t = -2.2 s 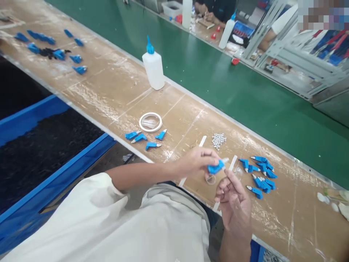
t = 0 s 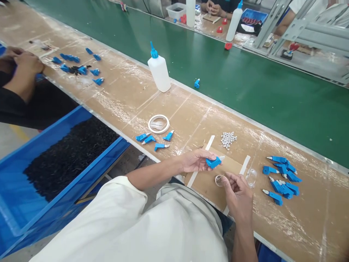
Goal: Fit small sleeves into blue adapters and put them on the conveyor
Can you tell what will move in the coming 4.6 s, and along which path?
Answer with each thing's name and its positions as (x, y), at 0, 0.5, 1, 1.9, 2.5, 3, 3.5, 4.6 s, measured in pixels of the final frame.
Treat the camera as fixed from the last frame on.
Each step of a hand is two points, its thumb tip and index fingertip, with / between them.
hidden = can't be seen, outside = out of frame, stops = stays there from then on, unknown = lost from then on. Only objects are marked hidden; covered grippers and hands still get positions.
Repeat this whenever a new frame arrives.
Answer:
blue adapter with white tip: (214, 162) (214, 163) (218, 169) (221, 179) (216, 172) (209, 161) (205, 161) (209, 168)
thin wooden applicator stick: (222, 180) (224, 180) (230, 180) (233, 181) (239, 183) (219, 179) (219, 179) hidden
small grey sleeve: hidden hidden hidden hidden hidden hidden (227, 147) (240, 180)
left hand: (217, 159)/(218, 161) (216, 160)/(218, 162) (220, 167)/(222, 168) (223, 176)/(223, 178) (217, 168)/(218, 171) (209, 157)/(210, 158) (204, 156)/(205, 157) (210, 164)/(210, 166)
right hand: (223, 176)/(223, 175) (224, 178)/(222, 176) (235, 181)/(235, 181) (239, 185)/(239, 184) (243, 184)/(242, 183) (237, 162)/(235, 159) (228, 149)/(226, 152) (240, 182)/(239, 176)

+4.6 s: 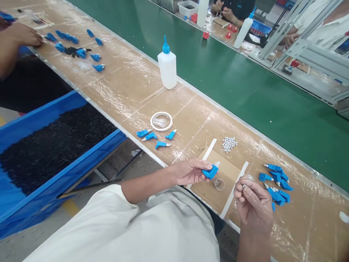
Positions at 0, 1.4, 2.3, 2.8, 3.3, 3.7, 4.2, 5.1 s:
blue adapter with white tip: (210, 172) (211, 179) (222, 185) (219, 184) (218, 182) (218, 182) (215, 180) (215, 186)
small grey sleeve: (244, 187) hidden (228, 188) (224, 185) (222, 186) (222, 186) hidden hidden
left hand: (213, 168)/(213, 169) (207, 175)/(210, 174) (225, 181)/(222, 182) (223, 182)/(222, 183) (223, 183)/(223, 183) (224, 182)/(224, 185) (223, 185)/(223, 185) (235, 193)/(222, 190)
right hand: (244, 189)/(243, 182) (253, 200)/(243, 194) (230, 189)/(228, 187) (225, 187)/(223, 187) (223, 188)/(222, 188) (223, 188)/(222, 191) (223, 187)/(224, 190) (230, 190)/(225, 183)

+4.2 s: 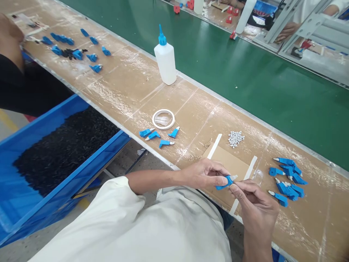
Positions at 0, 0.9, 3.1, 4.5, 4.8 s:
blue adapter with white tip: (225, 182) (226, 189) (240, 90) stops
blue adapter with white tip: (286, 162) (286, 162) (296, 171) (271, 203) (261, 200)
left hand: (233, 185)/(232, 184) (247, 194)/(232, 190) (305, 173)/(302, 172) (283, 213)/(263, 201) (272, 190)/(257, 200)
right hand: (232, 186)/(234, 189) (240, 190)/(235, 181) unknown

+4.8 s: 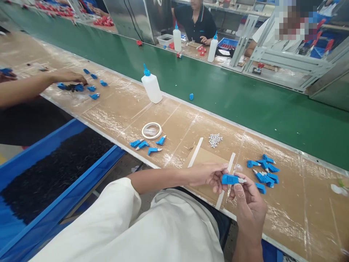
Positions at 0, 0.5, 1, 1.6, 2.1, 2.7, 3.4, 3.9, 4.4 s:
blue adapter with white tip: (231, 180) (226, 180) (217, 175) (211, 170) (197, 157) (195, 154) (196, 155) (194, 155) (196, 157)
left hand: (234, 168)/(227, 181) (226, 175)/(225, 179) (223, 166)/(220, 181) (214, 169)/(215, 172) (202, 156)/(203, 159) (199, 153)/(199, 155) (200, 154)/(200, 156) (198, 154)/(198, 156) (201, 156)/(202, 158)
right hand: (236, 184)/(234, 175) (234, 183)/(228, 177) (225, 176)/(221, 174) (227, 176)/(224, 171) (212, 173)/(212, 171) (210, 168)/(208, 169) (211, 171)/(213, 175) (208, 173)/(207, 173) (213, 176)/(211, 174)

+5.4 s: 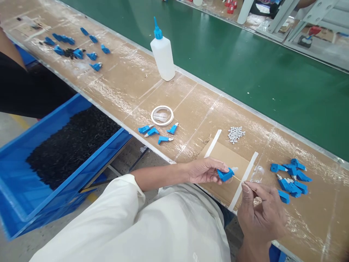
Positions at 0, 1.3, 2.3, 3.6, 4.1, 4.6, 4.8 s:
blue adapter with white tip: (226, 174) (217, 162) (208, 153) (225, 172) stops
thin wooden applicator stick: (240, 180) (230, 180) stops
small grey sleeve: hidden hidden (236, 142) (235, 174) (232, 174) stops
left hand: (232, 171)/(227, 174) (220, 159)/(216, 160) (211, 149)/(208, 151) (233, 168)/(228, 169) (232, 170)/(228, 170) stops
right hand: (245, 185)/(243, 186) (232, 183)/(231, 179) (238, 142)/(236, 144) (237, 175)/(233, 175) (234, 176)/(231, 176) stops

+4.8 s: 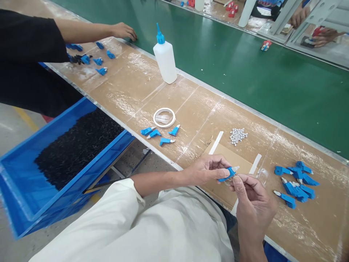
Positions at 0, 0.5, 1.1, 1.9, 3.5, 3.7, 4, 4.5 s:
blue adapter with white tip: (227, 174) (231, 173) (224, 176) (211, 180) (261, 93) (263, 93) (271, 94) (271, 94)
blue adapter with white tip: (281, 171) (281, 171) (281, 171) (281, 171) (281, 171) (281, 171) (285, 174) (271, 163)
left hand: (236, 173)/(232, 173) (236, 174)/(232, 174) (238, 174)/(233, 175) (238, 178)/(229, 179) (255, 90)/(250, 91) (260, 102)/(254, 104) (293, 185)/(281, 178) (283, 174)/(277, 170)

